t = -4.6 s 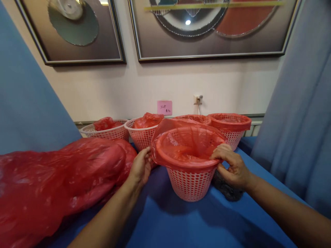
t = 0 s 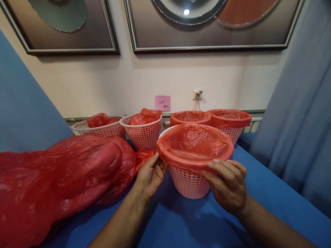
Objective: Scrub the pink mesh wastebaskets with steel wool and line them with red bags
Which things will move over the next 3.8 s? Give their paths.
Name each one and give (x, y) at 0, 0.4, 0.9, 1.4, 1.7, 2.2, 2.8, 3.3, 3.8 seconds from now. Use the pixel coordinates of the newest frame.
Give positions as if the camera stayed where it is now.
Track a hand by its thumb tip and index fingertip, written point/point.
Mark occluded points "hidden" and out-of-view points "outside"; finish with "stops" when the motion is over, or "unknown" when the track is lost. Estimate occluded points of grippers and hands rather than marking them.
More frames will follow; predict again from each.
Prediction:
pink mesh wastebasket: (191, 176) (191, 176) (190, 174) (183, 172) (186, 172) (186, 175) (184, 175) (185, 176) (187, 175)
red plastic liner bag: (195, 146) (196, 146) (193, 146) (193, 143) (188, 143) stops
left hand: (159, 154)/(161, 150) (157, 145)/(153, 145) (161, 153)/(157, 156) (161, 142)/(154, 141) (157, 153)/(157, 150) (160, 163)/(157, 164) (152, 161)/(152, 160) (159, 166)/(155, 164) (175, 169)/(183, 152)
right hand: (208, 174)/(203, 175) (201, 184)/(194, 177) (207, 165)/(202, 151) (183, 169)/(178, 158) (194, 166)/(189, 155) (210, 161)/(207, 150) (203, 167)/(202, 166) (208, 171)/(208, 169) (219, 151)/(216, 137)

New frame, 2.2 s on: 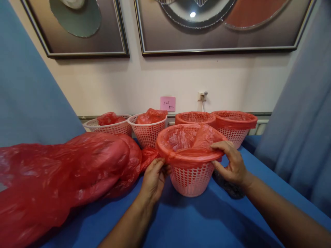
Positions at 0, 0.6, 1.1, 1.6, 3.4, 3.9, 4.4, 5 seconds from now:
pink mesh wastebasket: (191, 172) (189, 172) (190, 174) (192, 172) (175, 175) stops
red plastic liner bag: (191, 144) (190, 144) (190, 145) (191, 144) (175, 146) stops
left hand: (166, 160)/(163, 161) (158, 158)/(159, 157) (165, 163)/(162, 161) (181, 166)/(189, 149) (168, 162)/(165, 156) (159, 175)/(160, 165) (155, 174)/(153, 170) (139, 159)/(135, 154)
right hand: (214, 160)/(212, 149) (207, 166)/(207, 164) (213, 170)/(212, 168) (223, 151)/(221, 137) (193, 183)/(190, 160) (199, 162)/(197, 151) (201, 163)/(197, 150) (204, 155)/(197, 136)

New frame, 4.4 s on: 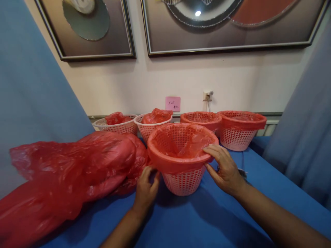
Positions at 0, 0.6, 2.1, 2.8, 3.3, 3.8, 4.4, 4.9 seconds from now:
pink mesh wastebasket: (183, 175) (182, 173) (189, 164) (188, 165) (190, 164) (188, 164) (184, 166) (184, 166)
red plastic liner bag: (183, 147) (182, 146) (187, 137) (186, 140) (187, 140) (185, 140) stops
left hand: (162, 172)/(159, 168) (146, 157)/(142, 152) (183, 155)/(189, 148) (174, 165)/(170, 153) (178, 158)/(183, 149) (170, 158)/(155, 143) (163, 170)/(160, 162) (164, 172)/(162, 165)
right hand: (207, 162)/(204, 150) (211, 154)/(203, 135) (207, 154)/(205, 149) (222, 146)/(224, 146) (217, 145)/(216, 150) (219, 143)/(224, 127) (219, 156)/(220, 144) (210, 153)/(212, 150)

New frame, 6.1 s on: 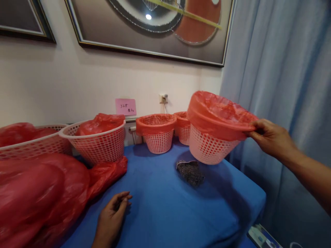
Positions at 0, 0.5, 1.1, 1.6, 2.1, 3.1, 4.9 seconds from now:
pink mesh wastebasket: (216, 138) (218, 150) (219, 150) (216, 153) stops
red plastic liner bag: (221, 116) (220, 134) (221, 134) (213, 135) stops
pink mesh wastebasket: (97, 145) (97, 145) (97, 145) (97, 145) (102, 148) (98, 145) (160, 164)
small filled red trash bag: (100, 125) (100, 125) (100, 125) (100, 125) (100, 125) (96, 120) hidden
left hand: (130, 196)/(128, 195) (134, 198)/(132, 196) (138, 204)/(139, 201) (129, 206)/(134, 198) (104, 145)/(103, 135) (93, 156)/(98, 157) unknown
right hand: (246, 130)/(247, 131) (236, 140)/(237, 139) (234, 148)/(236, 133) (149, 198)/(146, 189) (153, 198)/(150, 196) (157, 185)/(155, 182) (179, 182)/(183, 175)

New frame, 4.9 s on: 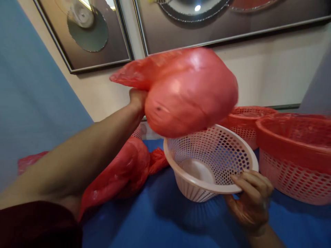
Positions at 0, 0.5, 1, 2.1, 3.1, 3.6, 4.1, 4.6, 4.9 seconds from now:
pink mesh wastebasket: (207, 163) (210, 161) (205, 162) (183, 191) (187, 174) (192, 164) (189, 164) (190, 162) (191, 159)
gray steel wool scrubber: hidden hidden hidden (245, 182) (204, 160) (188, 192) (218, 166) (227, 163) (191, 180)
right hand: (226, 186)/(233, 180) (230, 192)/(236, 183) (232, 195)/(231, 184) (238, 193)/(230, 186) (208, 180)/(210, 163) (193, 211)/(182, 201) (216, 177)/(222, 167) (228, 165)/(229, 154) (203, 194)/(194, 183)

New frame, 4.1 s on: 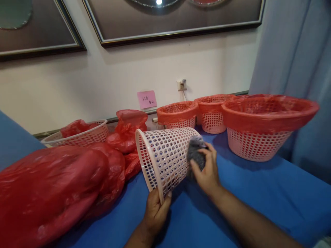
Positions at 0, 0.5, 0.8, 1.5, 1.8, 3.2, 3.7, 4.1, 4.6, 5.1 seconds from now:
pink mesh wastebasket: (167, 157) (168, 156) (167, 152) (169, 155) (168, 148) (169, 151) (172, 151) (169, 157) (169, 156) (172, 151)
gray steel wool scrubber: (196, 153) (204, 149) (172, 173) (201, 150) (181, 164) (185, 160) (176, 177) (208, 149) (195, 153) (177, 179)
left hand: (171, 192)/(175, 180) (172, 190)/(174, 180) (173, 193)/(175, 185) (175, 193)/(181, 182) (179, 193)/(186, 184) (178, 196)/(184, 182) (177, 203)/(175, 188) (172, 200)/(169, 183) (173, 198)/(178, 184) (177, 199)/(177, 186)
right hand: (195, 163)/(198, 152) (204, 150)/(204, 141) (185, 184)/(173, 176) (202, 156)/(197, 145) (190, 178)/(181, 165) (195, 172)/(187, 160) (186, 204)/(174, 192) (208, 150)/(206, 141) (197, 166)/(192, 152) (185, 209)/(171, 197)

